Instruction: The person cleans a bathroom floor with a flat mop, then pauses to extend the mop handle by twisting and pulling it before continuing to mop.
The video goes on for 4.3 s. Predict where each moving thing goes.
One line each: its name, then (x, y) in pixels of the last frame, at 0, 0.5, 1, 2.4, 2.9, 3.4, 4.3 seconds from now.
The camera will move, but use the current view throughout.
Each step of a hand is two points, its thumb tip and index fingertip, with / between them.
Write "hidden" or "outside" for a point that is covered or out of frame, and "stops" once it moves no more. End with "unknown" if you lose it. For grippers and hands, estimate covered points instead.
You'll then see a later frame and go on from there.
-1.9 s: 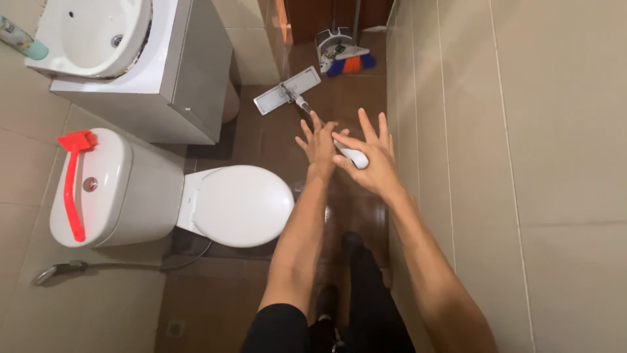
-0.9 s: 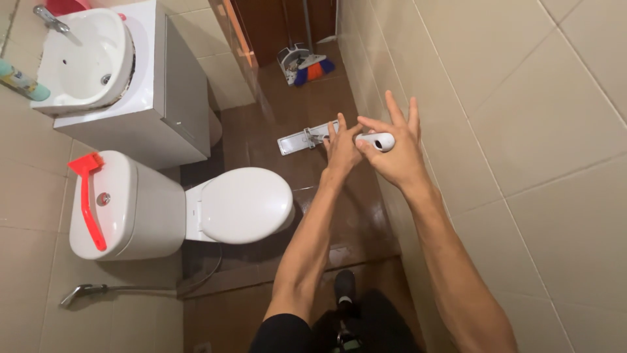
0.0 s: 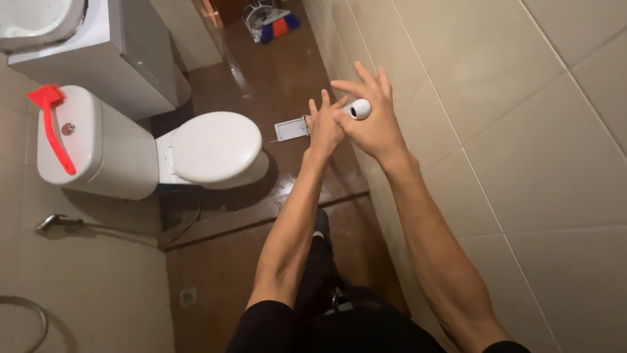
white flat mop with metal handle: (304, 126) (311, 139) (306, 116) (317, 39) (312, 75) (307, 107) (303, 67)
left hand: (352, 115)/(346, 96) (354, 131)/(352, 120) (344, 127)/(346, 114) (372, 89)/(360, 84) (361, 133)/(361, 125) (364, 168)/(363, 160) (358, 127)/(370, 106)
right hand: (337, 117)/(335, 85) (352, 129)/(350, 108) (342, 141)/(334, 119) (373, 89)/(397, 71) (380, 131)/(419, 109) (381, 176)/(429, 150) (380, 122)/(413, 129)

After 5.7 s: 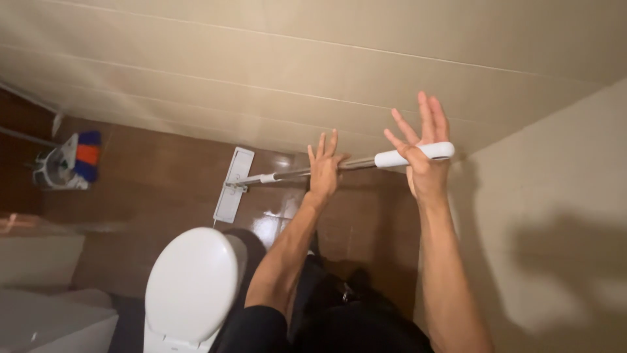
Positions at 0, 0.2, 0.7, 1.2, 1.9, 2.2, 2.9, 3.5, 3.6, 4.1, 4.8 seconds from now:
white flat mop with metal handle: (268, 178) (284, 174) (337, 175) (352, 177) (268, 193) (239, 202) (222, 210) (283, 201) (298, 200) (347, 196) (358, 189)
left hand: (338, 174)/(348, 156) (350, 163)/(366, 145) (404, 170)/(419, 150) (418, 176)/(431, 153) (340, 187)/(346, 161) (312, 196)/(317, 168) (303, 190)/(297, 171) (368, 188)/(359, 157) (381, 190)/(373, 157) (409, 199)/(423, 165) (416, 193)/(430, 165)
right hand: (403, 148)/(434, 96) (432, 149)/(482, 93) (517, 140)/(587, 93) (540, 153)/(608, 119) (412, 168)/(447, 128) (369, 178)/(402, 137) (341, 199)/(358, 156) (430, 197)/(468, 150) (449, 195)/(497, 151) (519, 188)/(586, 153) (531, 188)/(584, 161)

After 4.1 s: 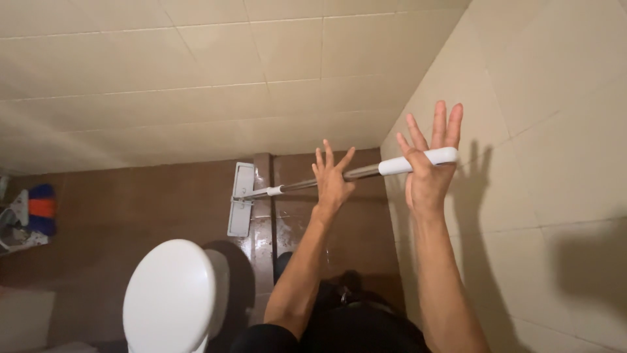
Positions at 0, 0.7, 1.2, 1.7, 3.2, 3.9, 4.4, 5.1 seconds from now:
white flat mop with metal handle: (274, 191) (285, 183) (255, 192) (203, 201) (206, 213) (235, 217) (211, 212) (156, 193)
left hand: (349, 185)/(354, 149) (354, 178)/(359, 148) (328, 180)/(329, 146) (283, 189)/(279, 157) (266, 187)/(254, 186) (278, 175)/(270, 169) (262, 186)/(246, 175) (210, 173)/(194, 163)
right hand: (411, 151)/(460, 106) (424, 149)/(466, 115) (373, 139)/(407, 100) (304, 152)/(329, 115) (281, 207)/(266, 196) (292, 183)/(276, 174) (273, 187)/(255, 179) (205, 175)/(188, 166)

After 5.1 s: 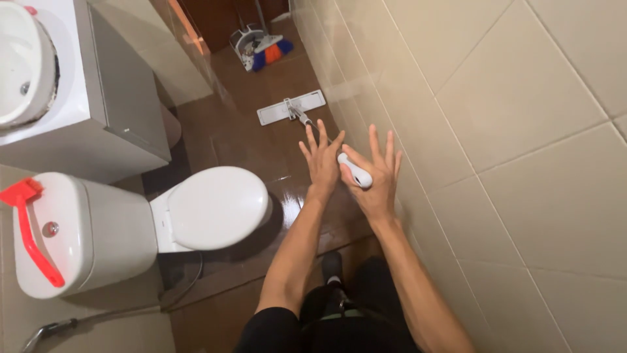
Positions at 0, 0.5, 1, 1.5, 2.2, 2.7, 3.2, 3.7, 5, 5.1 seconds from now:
white flat mop with metal handle: (305, 119) (300, 90) (298, 64) (294, 60) (292, 93) (275, 126) (262, 112) (250, 78) (252, 141) (248, 146)
left hand: (339, 150)/(343, 132) (329, 121)/(335, 105) (333, 102)/(332, 87) (332, 102)/(333, 94) (333, 128)/(331, 119) (335, 137)/(337, 135) (320, 130)/(322, 117) (303, 113)/(304, 96) (310, 151)/(310, 147) (308, 152)/(308, 145)
right hand: (341, 167)/(344, 148) (328, 129)/(329, 111) (326, 112)/(325, 96) (325, 113)/(322, 98) (324, 150)/(323, 133) (331, 162)/(326, 142) (318, 150)/(315, 132) (301, 118)/(300, 103) (303, 178)/(301, 156) (304, 178)/(302, 155)

